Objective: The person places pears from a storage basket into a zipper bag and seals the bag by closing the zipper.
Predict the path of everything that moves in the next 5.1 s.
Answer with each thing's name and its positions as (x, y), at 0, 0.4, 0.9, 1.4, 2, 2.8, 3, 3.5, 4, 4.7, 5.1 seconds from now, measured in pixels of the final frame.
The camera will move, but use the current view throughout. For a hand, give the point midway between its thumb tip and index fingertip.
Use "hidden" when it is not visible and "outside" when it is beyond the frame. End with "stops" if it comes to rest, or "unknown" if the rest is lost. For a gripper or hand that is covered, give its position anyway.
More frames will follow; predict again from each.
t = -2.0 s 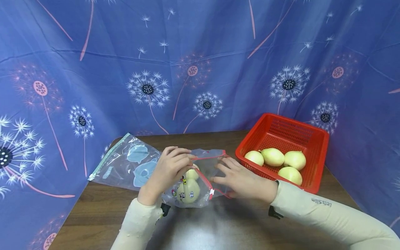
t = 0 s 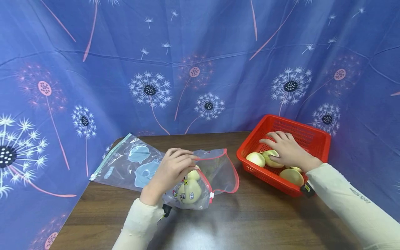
pale yellow pear: (273, 159) (273, 159) (271, 158) (270, 158) (270, 158) (271, 151) (271, 148) (271, 138) (268, 133) (256, 134) (245, 142)
right hand: (270, 149) (274, 151) (274, 156) (268, 158) (271, 157) (274, 153) (274, 150) (274, 141) (269, 136) (258, 138) (247, 148)

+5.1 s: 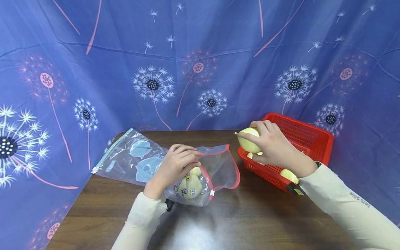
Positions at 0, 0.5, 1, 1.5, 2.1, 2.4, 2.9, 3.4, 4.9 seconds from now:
pale yellow pear: (250, 140) (236, 155) (226, 170) (221, 176) (220, 180) (208, 183) stops
right hand: (250, 146) (237, 163) (226, 178) (222, 185) (223, 188) (224, 189) (225, 186) (227, 187) (245, 184)

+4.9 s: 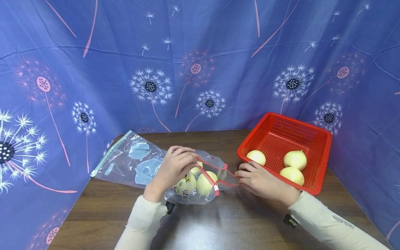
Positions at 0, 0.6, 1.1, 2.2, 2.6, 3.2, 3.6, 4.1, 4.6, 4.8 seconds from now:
clear bag with red zipper: (201, 178) (204, 177) (209, 176) (216, 173) (216, 173) (217, 173) stops
pale yellow pear: (207, 183) (213, 178) (218, 180) (223, 177) (224, 177) stops
left hand: (201, 166) (194, 156) (192, 152) (200, 149) (200, 148) (205, 158) (219, 179) (215, 178) stops
right hand: (244, 184) (249, 169) (249, 156) (244, 144) (245, 144) (246, 145) (246, 145) (248, 144) (243, 132) (239, 131)

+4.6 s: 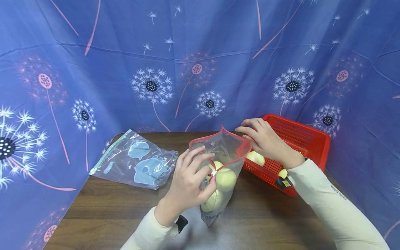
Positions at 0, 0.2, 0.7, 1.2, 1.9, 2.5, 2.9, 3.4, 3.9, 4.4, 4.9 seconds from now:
clear bag with red zipper: (219, 174) (220, 174) (220, 175) (217, 168) (207, 162) (207, 165) (208, 166) (208, 165) (209, 166) stops
pale yellow pear: (226, 179) (226, 179) (226, 180) (221, 183) (210, 176) (210, 178) (211, 179) stops
left hand: (213, 178) (213, 178) (214, 178) (203, 170) (178, 149) (176, 150) (177, 149) (177, 149) (179, 150) (180, 150) (182, 152)
right hand: (244, 133) (239, 131) (232, 134) (238, 133) (256, 139) (260, 150) (262, 152) (263, 151) (247, 150) (221, 150) (201, 149)

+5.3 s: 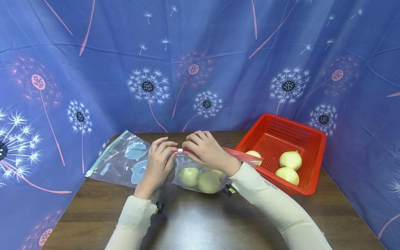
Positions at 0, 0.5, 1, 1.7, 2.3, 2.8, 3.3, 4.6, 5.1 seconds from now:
left hand: (180, 153) (181, 153) (184, 155) (181, 155) (180, 155) (176, 154) (173, 154) stops
right hand: (187, 150) (185, 150) (189, 152) (201, 152) (213, 152) (224, 150) (239, 149) (256, 150) (251, 155)

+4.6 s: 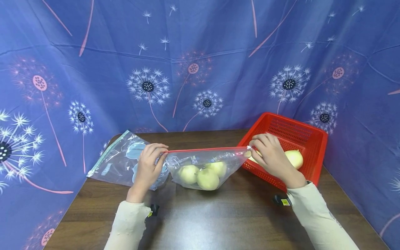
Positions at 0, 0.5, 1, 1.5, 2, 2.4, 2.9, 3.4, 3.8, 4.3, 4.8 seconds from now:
clear bag with red zipper: (205, 167) (205, 169) (204, 168) (203, 171) (203, 165) (204, 160) (202, 157) stops
pale yellow pear: (208, 179) (208, 180) (208, 179) (207, 189) (206, 182) (205, 175) (204, 163) (203, 159) (206, 156) stops
left hand: (171, 153) (171, 155) (169, 152) (169, 143) (171, 137) (175, 136) (175, 134) (177, 133) (178, 134) (173, 138) (169, 142)
right hand: (255, 149) (251, 154) (245, 158) (242, 151) (236, 141) (235, 135) (236, 129) (234, 125) (235, 126) (233, 129) (231, 129)

